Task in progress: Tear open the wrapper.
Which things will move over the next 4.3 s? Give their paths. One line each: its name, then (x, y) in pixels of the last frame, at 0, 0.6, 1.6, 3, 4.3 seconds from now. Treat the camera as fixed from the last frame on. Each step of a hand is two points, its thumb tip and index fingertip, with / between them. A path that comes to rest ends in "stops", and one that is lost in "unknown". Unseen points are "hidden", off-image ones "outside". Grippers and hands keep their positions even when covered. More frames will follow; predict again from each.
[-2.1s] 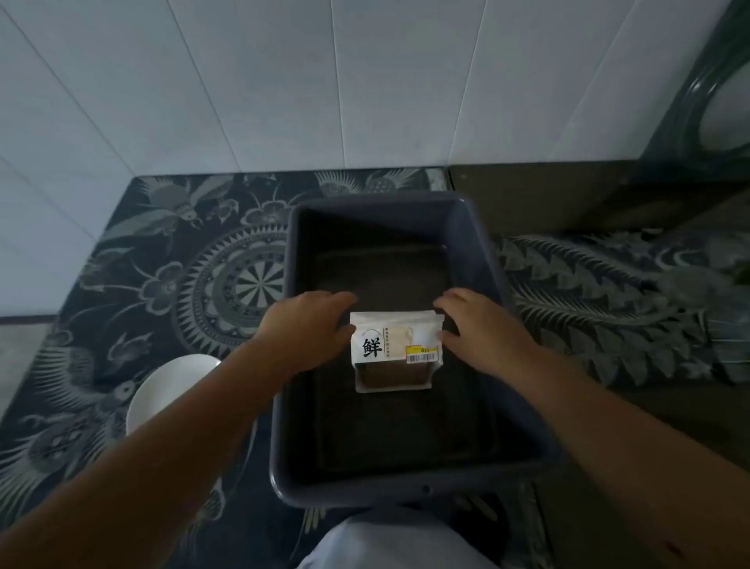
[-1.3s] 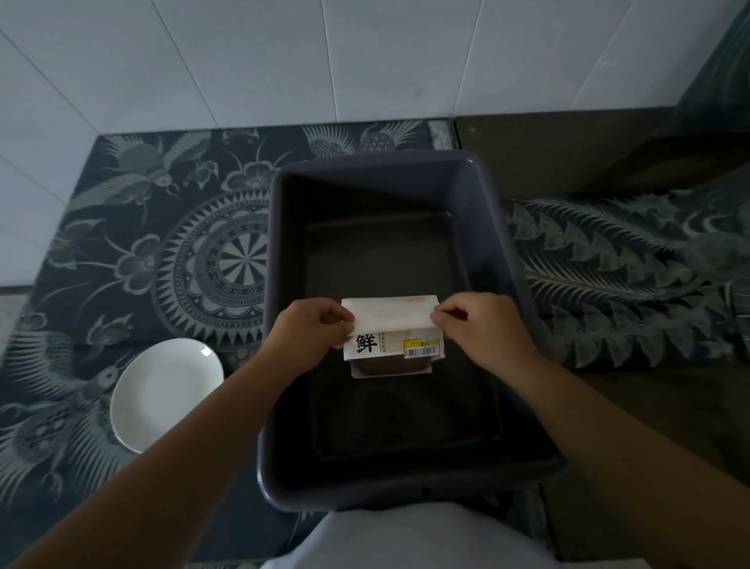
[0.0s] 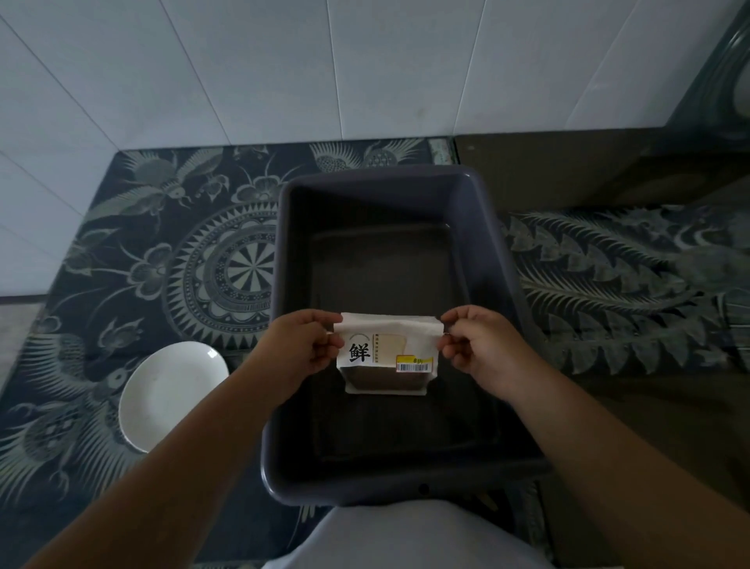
white paper bread wrapper: (388, 352) (388, 353) (386, 415) (386, 403) (386, 407)
left hand: (321, 339)/(340, 323) (339, 338)/(342, 322) (335, 380)/(345, 365) (345, 366)/(352, 355) (341, 364)/(348, 382)
right hand: (451, 331)/(438, 321) (434, 340)/(437, 339) (440, 392)/(453, 392) (431, 376)/(425, 362) (430, 361)/(426, 368)

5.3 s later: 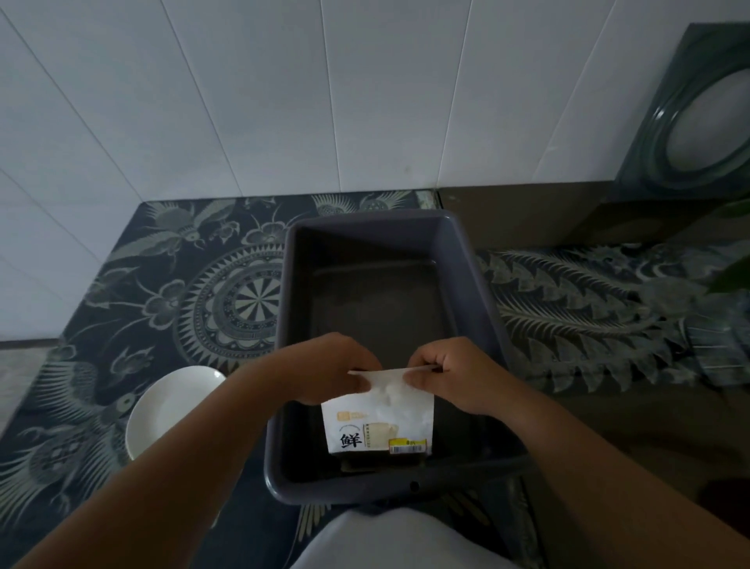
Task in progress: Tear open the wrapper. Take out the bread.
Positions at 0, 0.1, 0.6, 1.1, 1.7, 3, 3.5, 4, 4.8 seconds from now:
white paper bread wrapper: (379, 415) (379, 417) (389, 375) (389, 364) (395, 371) (396, 371) (382, 389) (389, 384) (377, 364)
stack of bread slices: hidden hidden hidden (384, 353) (388, 373) (391, 368) (397, 387) (385, 406) hidden
left hand: (368, 379)/(377, 384) (370, 377)/(376, 386) (389, 344)/(379, 342) (348, 343)/(347, 325) (357, 358)/(355, 379) (393, 390)/(358, 366) (399, 415)/(365, 351) (382, 412)/(363, 369) (385, 430)/(367, 326)
right hand: (403, 373)/(405, 381) (400, 378)/(395, 379) (387, 356)/(384, 371) (416, 349)/(412, 358) (429, 359)/(411, 336) (421, 344)/(427, 338) (374, 368)/(380, 359) (359, 384)/(376, 384) (376, 384)/(378, 362)

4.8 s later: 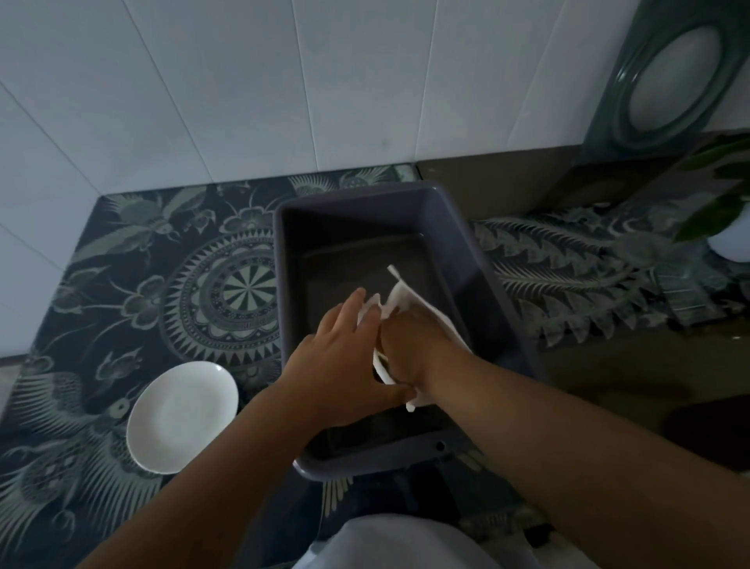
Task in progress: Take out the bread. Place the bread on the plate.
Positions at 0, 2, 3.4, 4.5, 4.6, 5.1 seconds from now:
white paper bread wrapper: (408, 328) (424, 359) (409, 358) stops
stack of bread slices: hidden (407, 346) (446, 225) (153, 417) (146, 425) (143, 413)
left hand: (416, 394)/(381, 297) (373, 302)/(368, 319) (377, 287)/(317, 232) (122, 408)/(145, 402) (118, 415)/(135, 405) (119, 397)/(129, 394)
right hand: (389, 356)/(387, 335) (417, 339)/(406, 323) (473, 230)/(454, 159) (173, 383)/(188, 373) (165, 391)/(179, 382) (170, 399)/(173, 391)

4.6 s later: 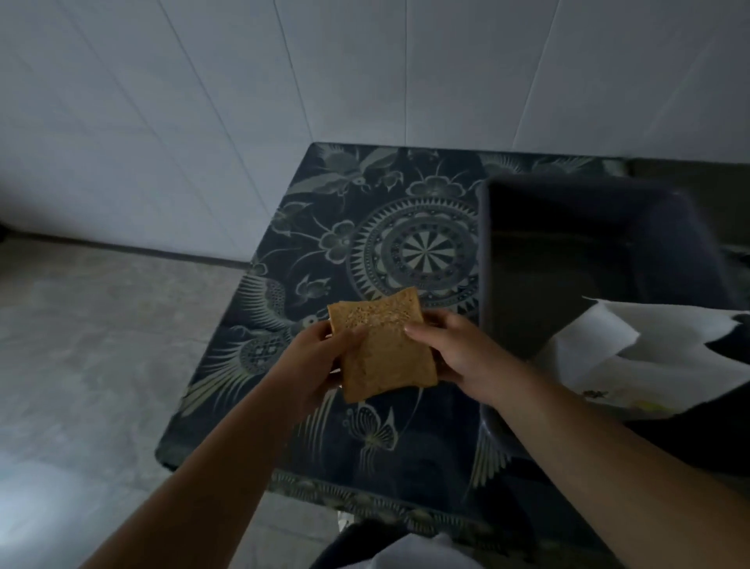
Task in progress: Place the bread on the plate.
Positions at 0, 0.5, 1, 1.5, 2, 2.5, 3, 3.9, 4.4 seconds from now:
stack of bread slices: (382, 345) (352, 333) (361, 323) (366, 323) (365, 317) (364, 316) (361, 316) (357, 324) (356, 334)
left hand: (364, 328)/(366, 325) (335, 313)/(342, 314) (344, 303)/(349, 305) (349, 342)/(352, 347) (322, 331)/(330, 341) (350, 301)/(356, 300) (355, 319)/(357, 294) (345, 333)/(346, 309) (342, 357)/(338, 325)
right hand: (401, 322)/(402, 318) (373, 329)/(373, 323) (380, 318)/(390, 311) (360, 301)/(360, 292) (367, 278)/(382, 264) (373, 312)/(380, 307) (364, 318)/(379, 308) (359, 337)/(384, 327) (357, 357)/(380, 344)

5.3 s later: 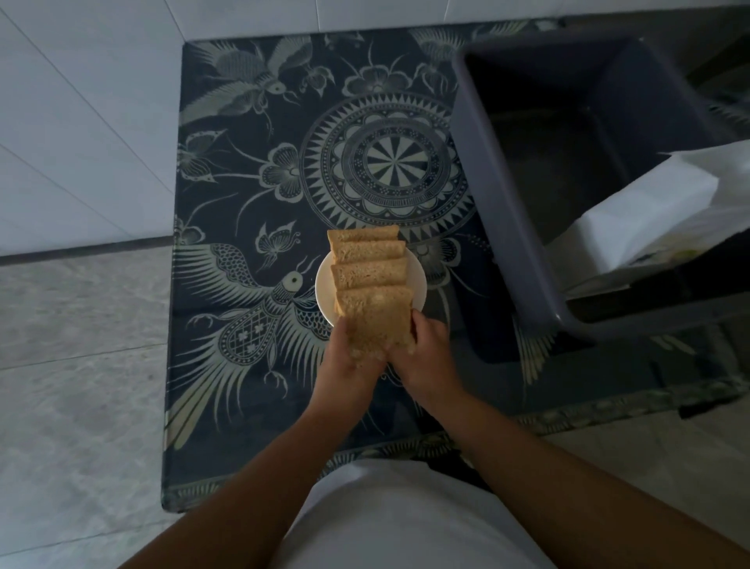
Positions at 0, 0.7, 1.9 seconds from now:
left hand: (388, 347)/(379, 312) (361, 302)/(349, 281) (360, 314)/(343, 281)
right hand: (382, 338)/(394, 316) (354, 296)/(382, 269) (383, 317)/(400, 286)

